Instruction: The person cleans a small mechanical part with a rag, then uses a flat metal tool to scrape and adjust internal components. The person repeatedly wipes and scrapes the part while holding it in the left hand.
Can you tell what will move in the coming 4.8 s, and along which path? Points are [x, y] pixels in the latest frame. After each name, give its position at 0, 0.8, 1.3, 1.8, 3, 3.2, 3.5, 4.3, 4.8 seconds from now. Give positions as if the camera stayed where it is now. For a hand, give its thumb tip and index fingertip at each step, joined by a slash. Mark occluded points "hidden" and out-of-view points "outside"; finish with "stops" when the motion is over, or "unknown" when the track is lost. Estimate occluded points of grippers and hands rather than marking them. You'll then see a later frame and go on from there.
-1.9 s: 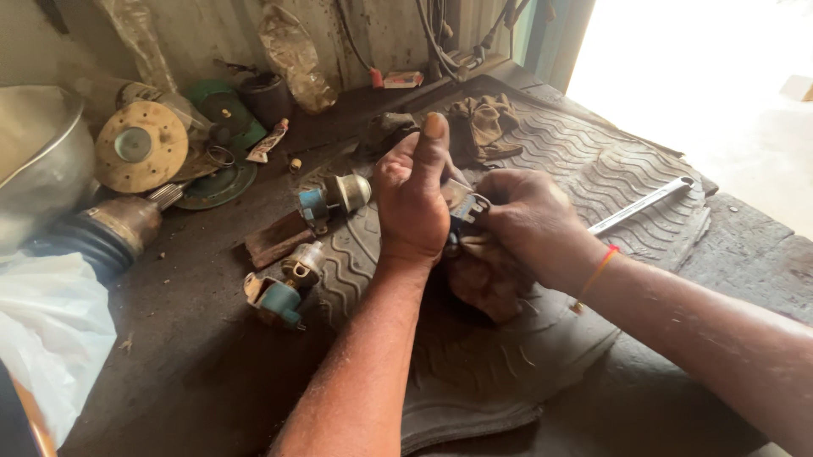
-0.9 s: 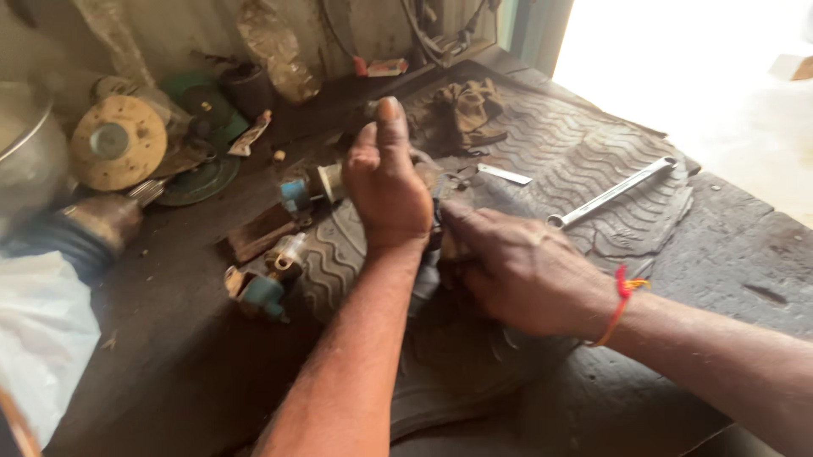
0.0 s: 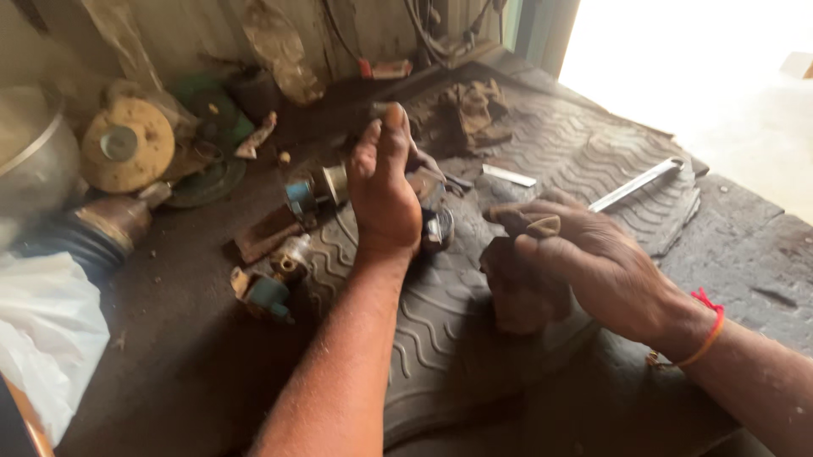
metal solenoid valve with dark blue square coil: [433, 216] [435, 208] [441, 199] [423, 218] [464, 230] [463, 218] [447, 209] [436, 197] [436, 199]
dirty pinkish-brown rag: [523, 282] [475, 255] [466, 264] [495, 320] [482, 290] [487, 280] [487, 320] [472, 322] [472, 322]
left hand: [389, 110]/[409, 144] [401, 113]/[412, 151] [389, 111]/[412, 149] [375, 120]/[395, 155] [505, 161]/[426, 179] [502, 174]/[437, 183] [467, 156]/[421, 198] [416, 155]/[426, 150] [413, 159]/[418, 147]
right hand: [537, 247]/[503, 222] [444, 199]/[439, 181] [456, 220]/[456, 210] [474, 286]/[452, 277] [473, 252]/[476, 231] [485, 231]/[484, 221] [479, 301]/[468, 286] [528, 183]/[529, 186] [530, 173]/[539, 175]

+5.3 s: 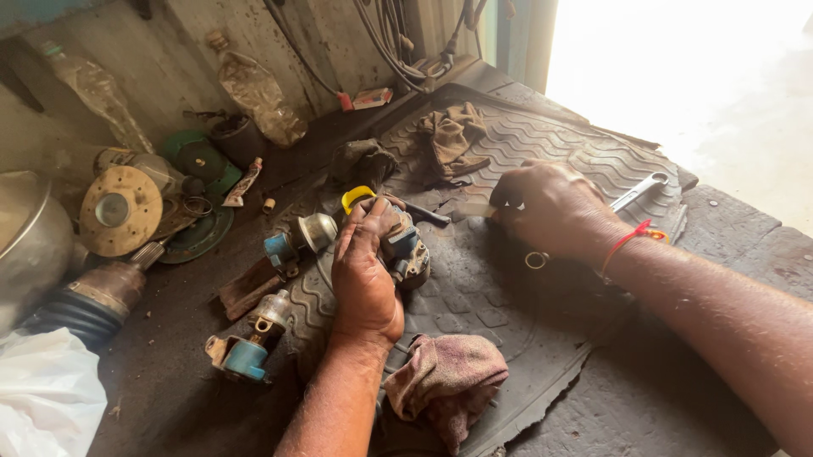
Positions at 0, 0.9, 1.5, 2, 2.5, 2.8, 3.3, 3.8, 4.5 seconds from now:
small flat metal blade: [483, 211] [458, 219] [438, 226] [432, 236] [435, 234] [436, 232] [439, 230] [430, 239] hidden
right hand: [500, 213]/[504, 206] [453, 214]/[453, 201] [443, 222]/[438, 201] [444, 232]/[435, 223] [442, 230]/[437, 226] [445, 209]/[445, 211] [433, 242]/[440, 241] [426, 251]/[431, 248] [419, 269]/[421, 261]

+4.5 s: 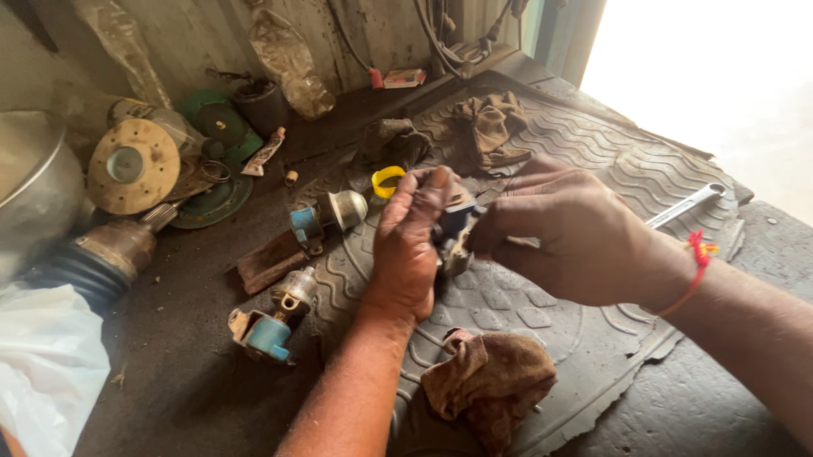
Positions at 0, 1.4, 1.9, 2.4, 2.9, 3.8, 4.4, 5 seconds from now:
small flat metal blade: hidden [471, 252] [472, 244] hidden hidden [483, 245] [484, 245] [486, 234]
left hand: [431, 184]/[443, 172] [434, 177]/[449, 167] [429, 175]/[442, 164] [441, 177]/[453, 172] [432, 182]/[437, 169] [441, 185]/[451, 174] [435, 193]/[435, 200] [433, 191]/[431, 203]
right hand: [481, 262]/[486, 253] [489, 254]/[491, 254] [489, 243]/[487, 244] [487, 241]/[491, 237] [487, 233]/[495, 240] [500, 226]/[498, 233] [496, 244]/[500, 241] [496, 242]/[493, 235]

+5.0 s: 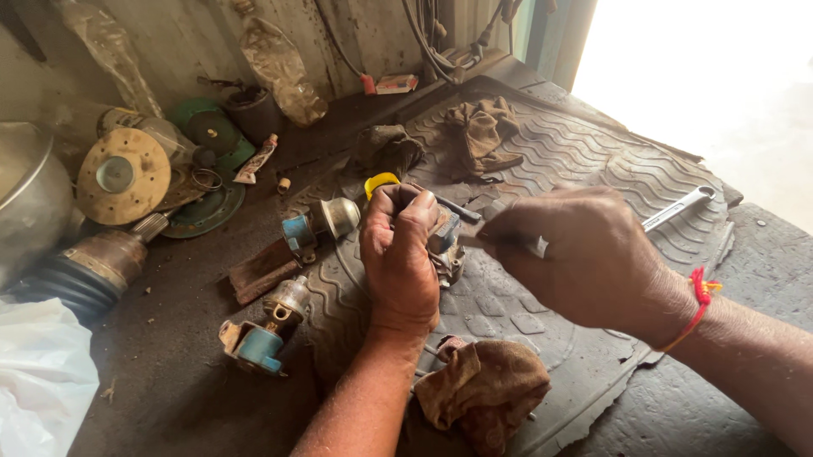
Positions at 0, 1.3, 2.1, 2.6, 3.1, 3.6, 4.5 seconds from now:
small flat metal blade: [476, 242] [465, 239] [464, 232] [463, 231] [466, 228] [461, 222] [515, 260]
left hand: [423, 200]/[422, 211] [422, 201]/[426, 205] [430, 200]/[432, 202] [428, 201]/[433, 202] [425, 199]/[431, 200] [427, 196]/[432, 196] [403, 197]/[423, 189]
right hand: [487, 250]/[484, 243] [471, 240]/[468, 230] [484, 237]/[474, 230] [465, 245]/[471, 239] [484, 230]/[480, 231] [472, 236]/[476, 222] [520, 257]/[504, 245]

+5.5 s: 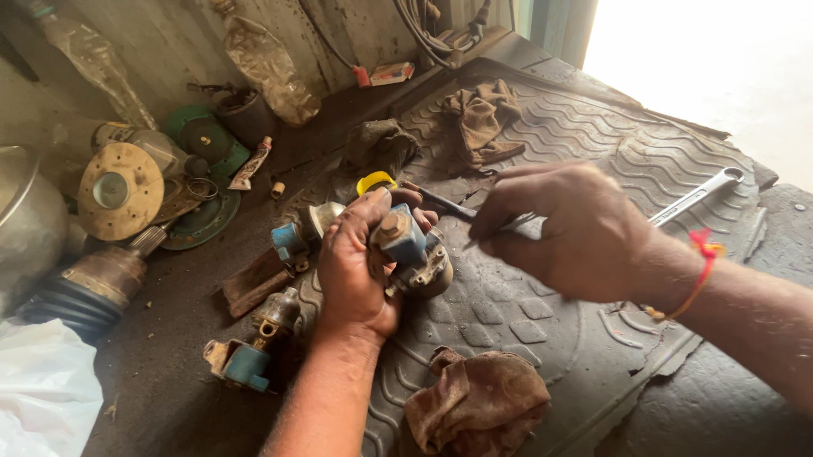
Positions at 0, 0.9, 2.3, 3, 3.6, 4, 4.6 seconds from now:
small flat metal blade: [494, 232] [498, 243] hidden [461, 241] [444, 242] [444, 240] [453, 239]
left hand: [373, 198]/[406, 196] [366, 196]/[397, 199] [402, 204]/[430, 203] [380, 186]/[409, 192] [370, 187]/[402, 191] [374, 186]/[408, 191] [384, 190]/[420, 194]
right hand: [485, 244]/[478, 237] [484, 256]/[476, 244] [466, 253]/[452, 249] [476, 231]/[466, 227] [458, 243]/[454, 240] [470, 239]/[457, 235] [466, 237]/[462, 238]

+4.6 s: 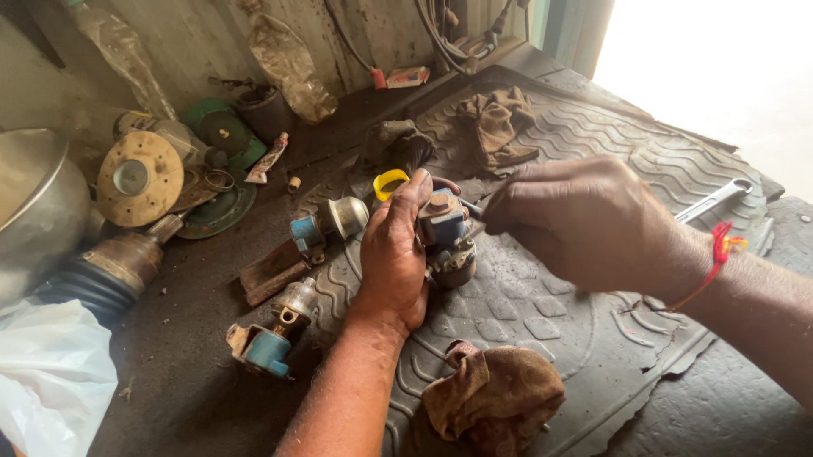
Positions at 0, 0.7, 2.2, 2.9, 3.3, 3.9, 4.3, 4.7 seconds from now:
small flat metal blade: [478, 230] [473, 250] [529, 209] [520, 215] [471, 225] [471, 226] [471, 236] [479, 226]
left hand: [410, 180]/[443, 187] [410, 180]/[444, 183] [426, 185]/[436, 183] [434, 190]/[445, 195] [429, 189]/[444, 196] [429, 189]/[444, 198] [422, 189]/[438, 195] [415, 191]/[430, 182]
right hand: [490, 228]/[486, 229] [489, 231]/[485, 235] [552, 181]/[548, 194] [542, 208]/[529, 206] [491, 238]/[492, 223] [484, 246]/[485, 231] [482, 243]/[469, 199] [484, 220]/[475, 209]

